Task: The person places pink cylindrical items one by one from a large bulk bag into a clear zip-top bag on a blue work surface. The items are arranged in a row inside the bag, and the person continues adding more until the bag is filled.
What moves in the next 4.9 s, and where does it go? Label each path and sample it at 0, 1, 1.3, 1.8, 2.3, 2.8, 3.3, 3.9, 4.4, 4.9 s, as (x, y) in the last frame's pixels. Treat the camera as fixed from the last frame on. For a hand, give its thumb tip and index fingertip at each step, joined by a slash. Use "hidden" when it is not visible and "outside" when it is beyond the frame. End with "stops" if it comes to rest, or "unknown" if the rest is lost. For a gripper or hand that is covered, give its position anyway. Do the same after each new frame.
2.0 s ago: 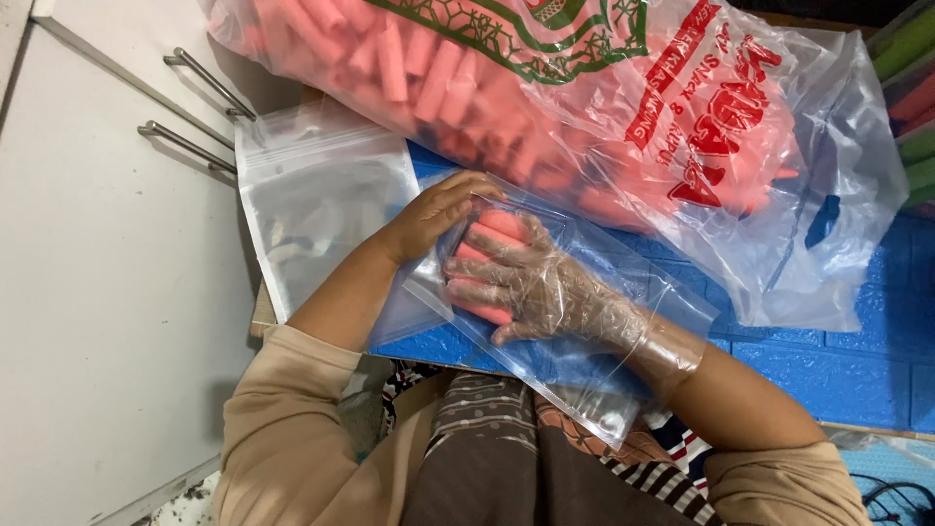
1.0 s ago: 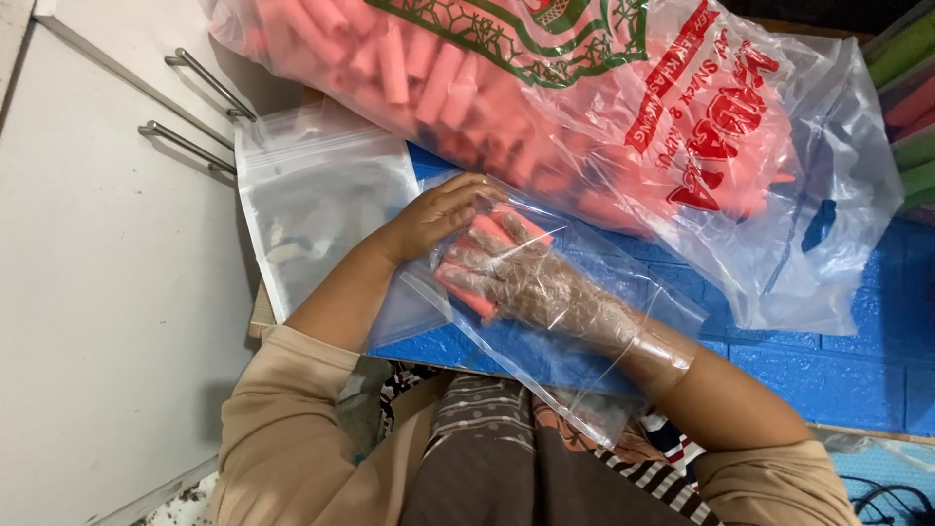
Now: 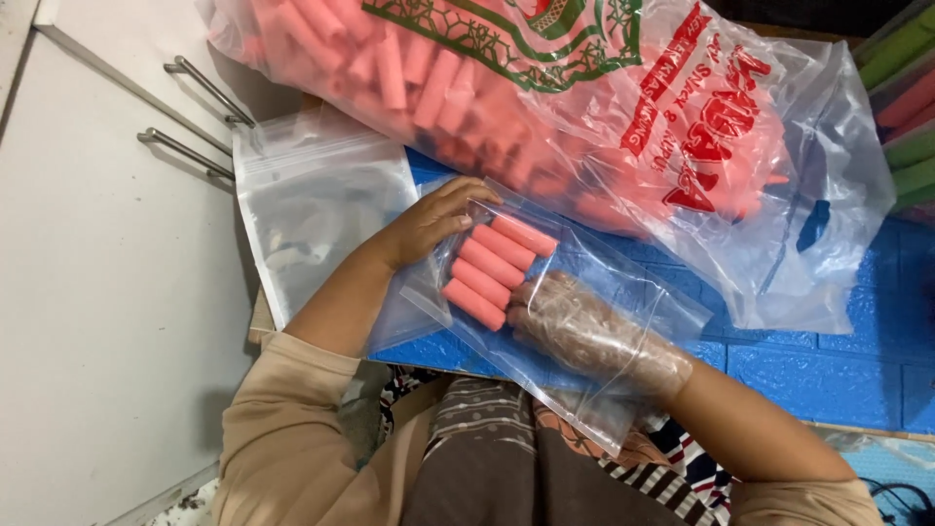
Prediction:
pink cylindrical stick: hidden hidden hidden hidden hidden hidden hidden (837, 376) (722, 386) (713, 385)
right hand: (508, 319)/(501, 320) (517, 308)/(538, 290) (515, 321)/(527, 320) (530, 322)/(521, 312) (681, 365)/(666, 372) (768, 194)/(762, 189) (735, 183)/(739, 199) (845, 372)/(824, 319) (715, 388)/(686, 371) (713, 387)/(680, 357)

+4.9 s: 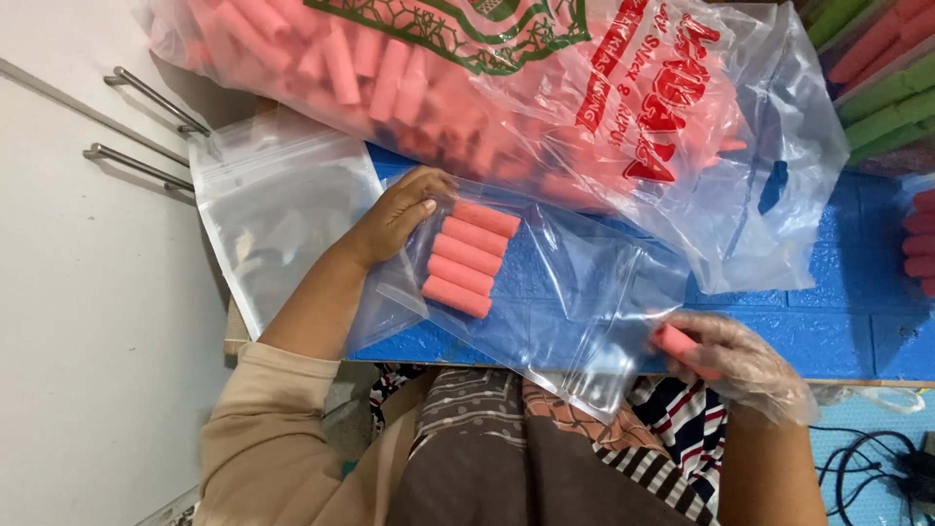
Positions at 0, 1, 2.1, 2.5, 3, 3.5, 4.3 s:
pink cylindrical stick: (685, 352) (619, 316) (479, 218) (481, 217) (476, 221) (470, 228) (461, 224)
left hand: (431, 201)/(453, 199) (422, 196)/(455, 190) (427, 208)/(459, 189) (442, 232)/(457, 179) (446, 240)/(453, 199) stops
right hand: (686, 354)/(653, 328) (637, 346)/(597, 323) (481, 271)/(455, 230) (501, 278)/(475, 244) (496, 271)/(483, 232) (516, 278)/(483, 261) (569, 299)/(528, 273)

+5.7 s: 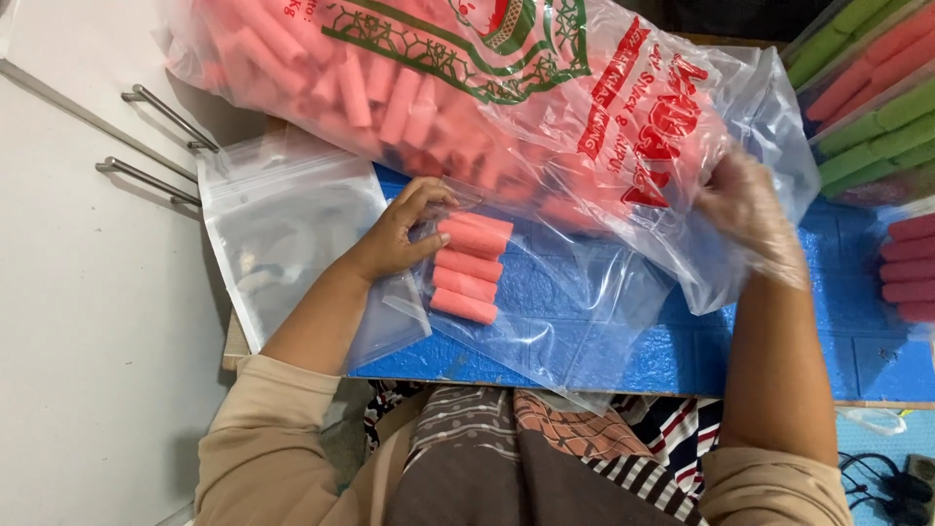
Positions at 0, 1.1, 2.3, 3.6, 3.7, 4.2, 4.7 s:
pink cylindrical stick: hidden (691, 359) (548, 309) (459, 259) (457, 257) stops
left hand: (447, 236)/(455, 207) (436, 219)/(442, 211) (429, 208)/(439, 203) (441, 231)/(447, 198) (451, 255)/(446, 199) (452, 263)/(441, 196) (448, 253)/(439, 195)
right hand: (680, 189)/(683, 174) (672, 367)/(648, 331) (554, 338)/(558, 318) (479, 285)/(494, 274) (481, 282)/(495, 275) (472, 274)/(492, 268) (489, 295)/(503, 291)

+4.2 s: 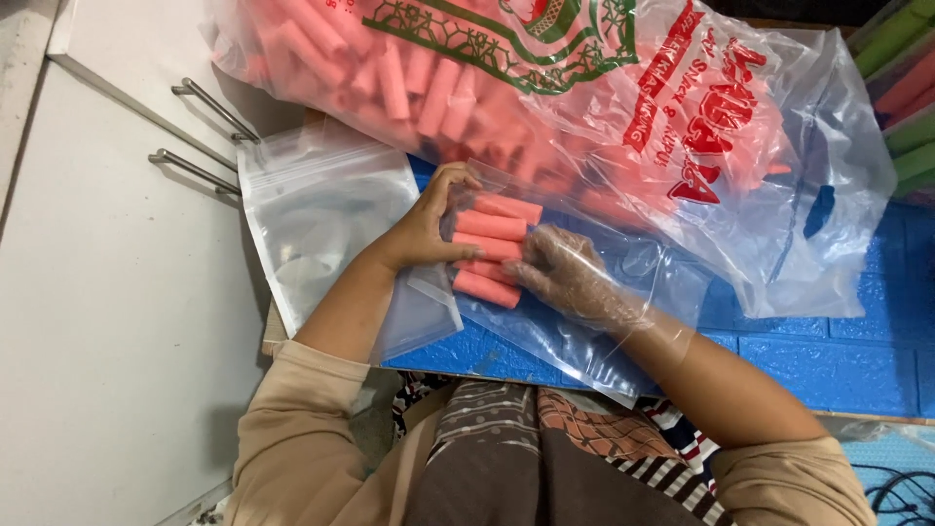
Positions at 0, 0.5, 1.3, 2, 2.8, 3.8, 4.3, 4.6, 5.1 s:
pink cylindrical stick: hidden hidden hidden hidden (730, 364) (581, 272) (544, 229) (539, 221) (515, 211)
right hand: (509, 270)/(530, 265) (527, 292)/(541, 288) (798, 236)/(794, 227) (728, 151)/(736, 146) (740, 378)/(701, 338) (588, 302)/(605, 289) (544, 254)/(562, 241) (552, 248)/(570, 250) (550, 256)/(552, 232)

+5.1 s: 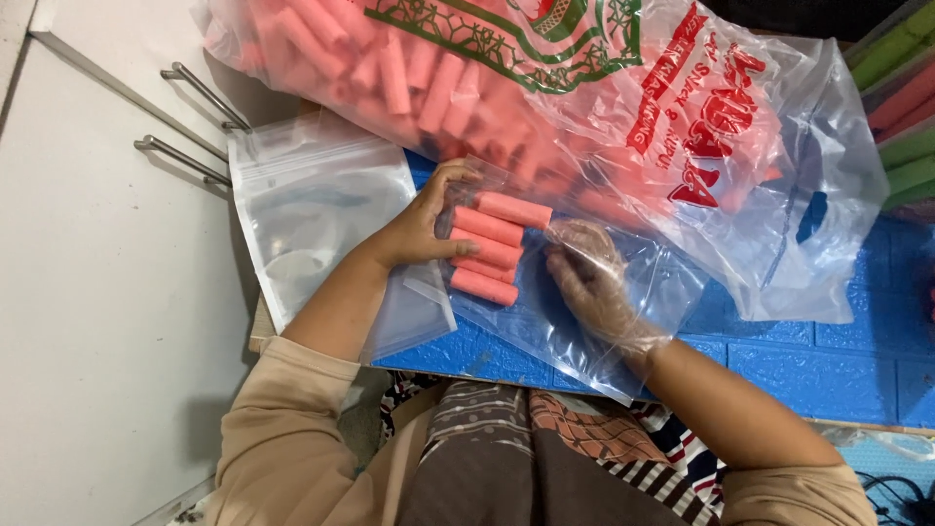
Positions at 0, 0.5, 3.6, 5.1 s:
pink cylindrical stick: hidden hidden (752, 179) (721, 340)
right hand: (548, 256)/(551, 233) (543, 268)/(536, 231) (755, 196)/(761, 185) (745, 355)/(729, 329)

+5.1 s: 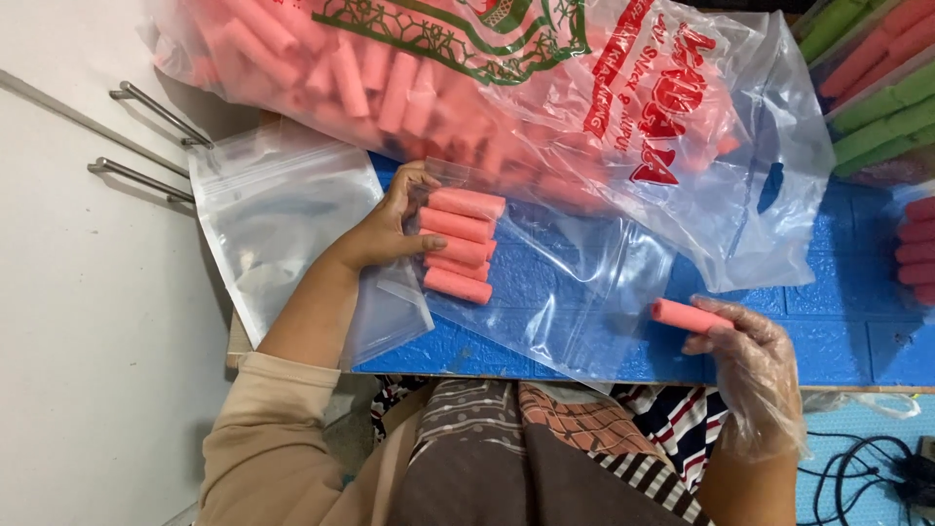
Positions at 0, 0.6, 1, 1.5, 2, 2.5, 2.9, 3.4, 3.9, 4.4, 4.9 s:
pink cylindrical stick: (691, 317) (691, 311) (696, 304) (653, 305) (579, 302) (514, 286) (507, 281) (477, 272) (459, 275) (448, 269) (450, 270)
left hand: (442, 242)/(434, 189) (443, 242)/(435, 188) (444, 243)/(436, 188) (444, 241)/(436, 188) (451, 246)/(437, 189) (451, 244)/(437, 188) (452, 243)/(436, 188) (452, 246)/(436, 186) (451, 249)/(438, 187) (444, 284)/(436, 188) (446, 284)/(436, 187)
right hand: (713, 329)/(698, 306) (710, 316)/(698, 301) (714, 315)/(704, 299) (668, 320)/(671, 300) (593, 330)/(580, 306) (527, 316)/(529, 291) (522, 304)/(525, 290) (491, 285)/(501, 264) (487, 302)/(494, 273) (470, 296)/(488, 290) (486, 299)/(492, 297)

